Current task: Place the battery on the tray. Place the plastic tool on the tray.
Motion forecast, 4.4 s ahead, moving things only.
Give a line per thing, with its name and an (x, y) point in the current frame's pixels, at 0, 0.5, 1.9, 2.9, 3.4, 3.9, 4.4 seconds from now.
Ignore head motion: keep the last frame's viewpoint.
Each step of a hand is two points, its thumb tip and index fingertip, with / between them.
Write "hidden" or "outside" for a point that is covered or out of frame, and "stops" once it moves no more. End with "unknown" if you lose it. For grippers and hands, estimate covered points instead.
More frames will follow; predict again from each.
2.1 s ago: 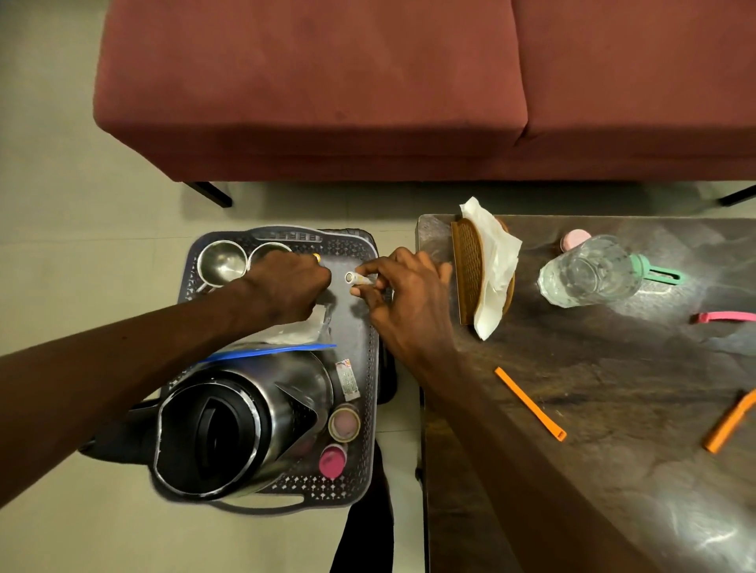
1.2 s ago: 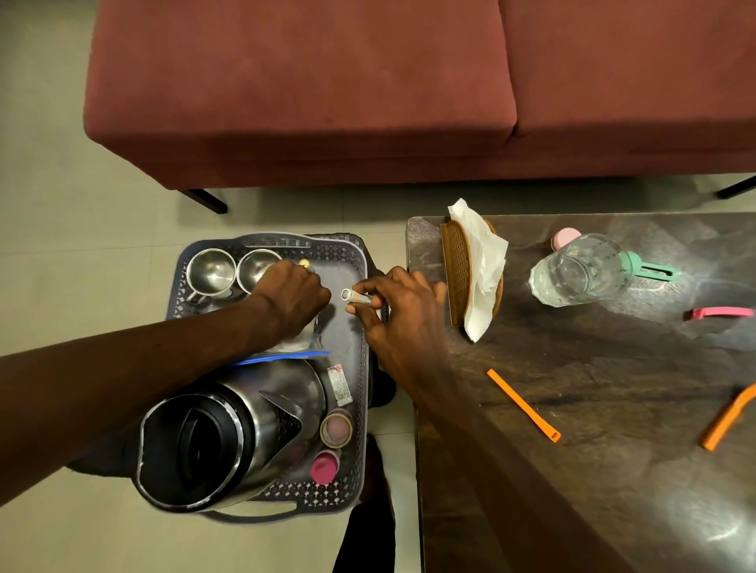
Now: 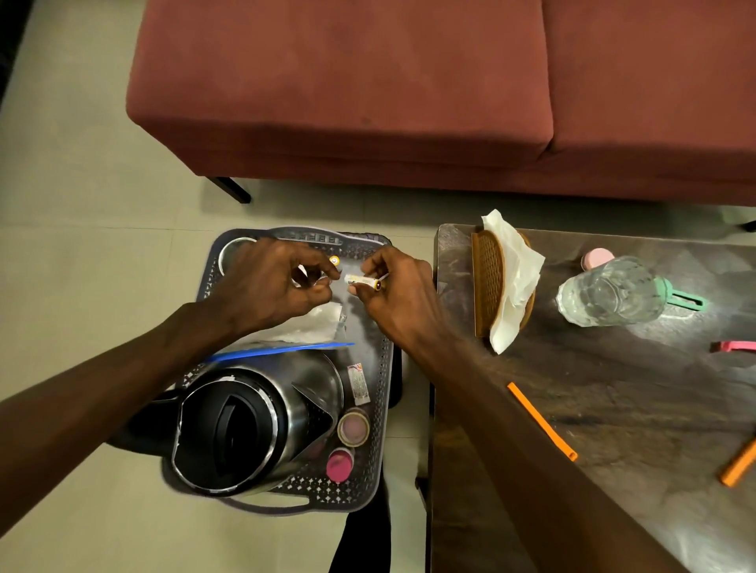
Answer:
white and gold battery: (363, 281) (356, 280) (340, 280) stops
white and gold battery: (319, 281) (303, 280) hidden hidden (325, 283) stops
left hand: (330, 286)/(337, 277) (312, 291)/(314, 283) (336, 287)/(323, 264) (338, 291)/(322, 263) (335, 241)/(332, 226) (630, 336)/(625, 335) (566, 420)/(539, 454)
right hand: (355, 284)/(360, 269) (355, 287)/(351, 268) (341, 276)/(347, 251) (337, 281)/(349, 248) (402, 273)/(408, 256) (666, 371)/(684, 362) outside

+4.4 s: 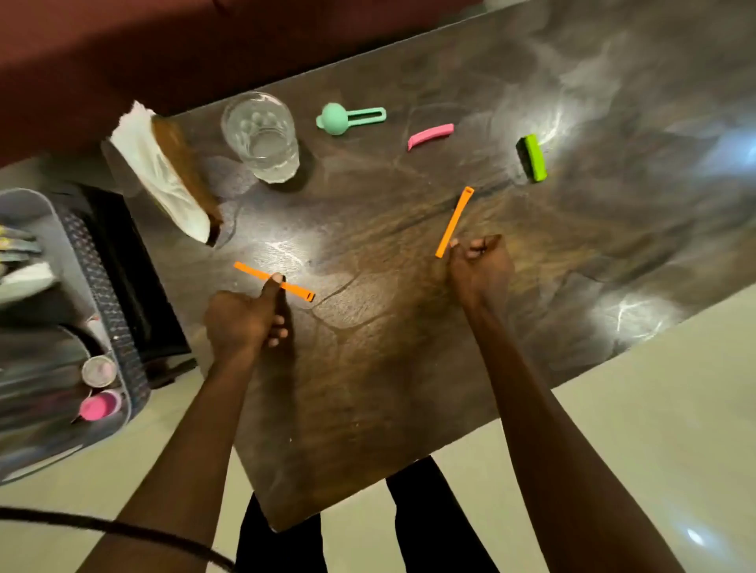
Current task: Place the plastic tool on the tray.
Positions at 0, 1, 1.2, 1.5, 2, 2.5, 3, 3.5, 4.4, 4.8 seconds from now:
orange bag clip: (274, 281) (54, 196) outside outside (15, 244) (54, 251) (58, 238) stops
orange bag clip: (454, 222) (174, 224) (34, 241) (25, 248) (63, 240) (70, 249) stops
pink bag clip: (430, 135) (430, 135) (430, 135) (430, 135) (430, 135) (430, 135) (430, 135) (430, 135) (360, 7) outside
lime green bag clip: (535, 157) (535, 157) (535, 157) (535, 157) (535, 157) (535, 157) (535, 157) (535, 157) (440, 103) (27, 148)
left hand: (278, 270)/(277, 308) (38, 207)/(25, 211) outside outside (4, 240)/outside (43, 244)/(36, 249) (110, 78)/(120, 119) (432, 138)/(416, 134) (375, 5)/outside outside
right hand: (455, 243)/(470, 248) (167, 225)/(174, 233) (8, 238)/(34, 243) (3, 251)/(22, 227) (26, 216)/(38, 197) (30, 189)/(64, 212) (254, 139)/(272, 179) (515, 170)/(529, 157) (438, 94)/(461, 61) outside

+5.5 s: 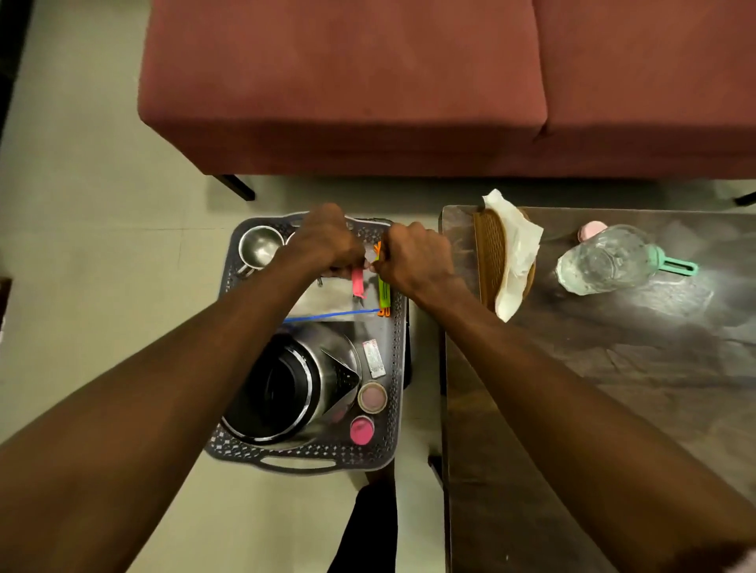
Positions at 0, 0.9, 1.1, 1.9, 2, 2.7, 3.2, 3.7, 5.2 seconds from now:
pink bag clip: (358, 279) (376, 293) (372, 285) stops
lime green bag clip: (384, 287) (399, 288) stops
mint green plastic scoop: (669, 263) (669, 263) (669, 263) (669, 263) (669, 263) (657, 261) (636, 281) (628, 330) (599, 325)
left hand: (361, 263)/(348, 262) (389, 279)/(381, 285) (411, 258)/(401, 265) (672, 303)/(652, 209) (667, 307)/(643, 212) (663, 302)/(621, 215) (695, 294)/(662, 256) (644, 338)/(623, 340) (621, 313)/(601, 308)
right hand: (375, 256)/(392, 239) (493, 267)/(507, 280) (603, 274)/(608, 294) (694, 289)/(706, 255) (692, 285)/(703, 250) (665, 271)/(674, 248) (635, 291)/(658, 288) (621, 331)/(631, 335) (599, 245)/(585, 219)

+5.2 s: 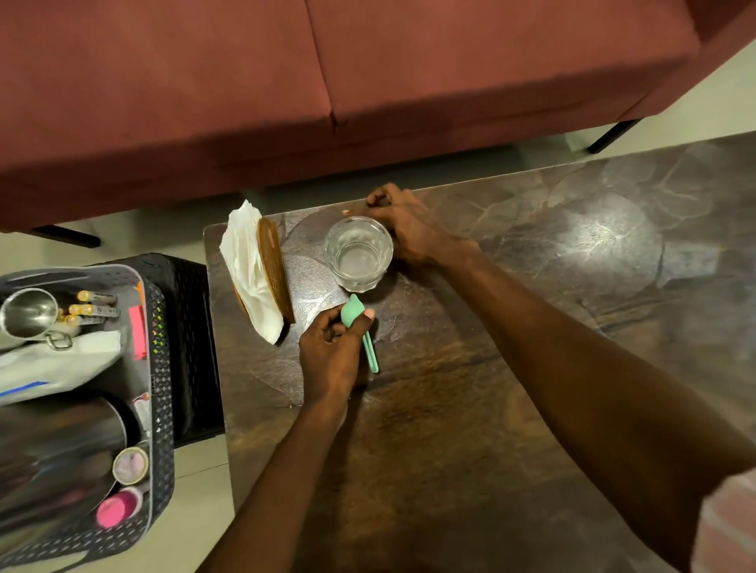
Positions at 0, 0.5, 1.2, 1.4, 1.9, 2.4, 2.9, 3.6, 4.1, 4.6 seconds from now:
mint green plastic scoop: (359, 325) (350, 331) outside outside outside outside outside (60, 390) (108, 357) (110, 351)
small jar with pale pink lid: hidden (410, 245) (233, 351) (55, 378) (74, 401) (83, 388) (85, 395) (37, 411) hidden hidden
left hand: (372, 309)/(361, 306) (360, 317)/(350, 312) outside outside outside outside (28, 531)/(39, 538) (77, 391)/(85, 405) (121, 374)/(123, 373) (130, 362)/(125, 357)
right hand: (360, 238)/(350, 212) (408, 260)/(405, 228) (250, 356)/(256, 299) (102, 379)/(110, 311) (103, 396)/(107, 355) (117, 365)/(124, 338) (129, 390)/(123, 354) (162, 323)/(167, 324) (149, 352)/(153, 355) (181, 374)/(192, 378)

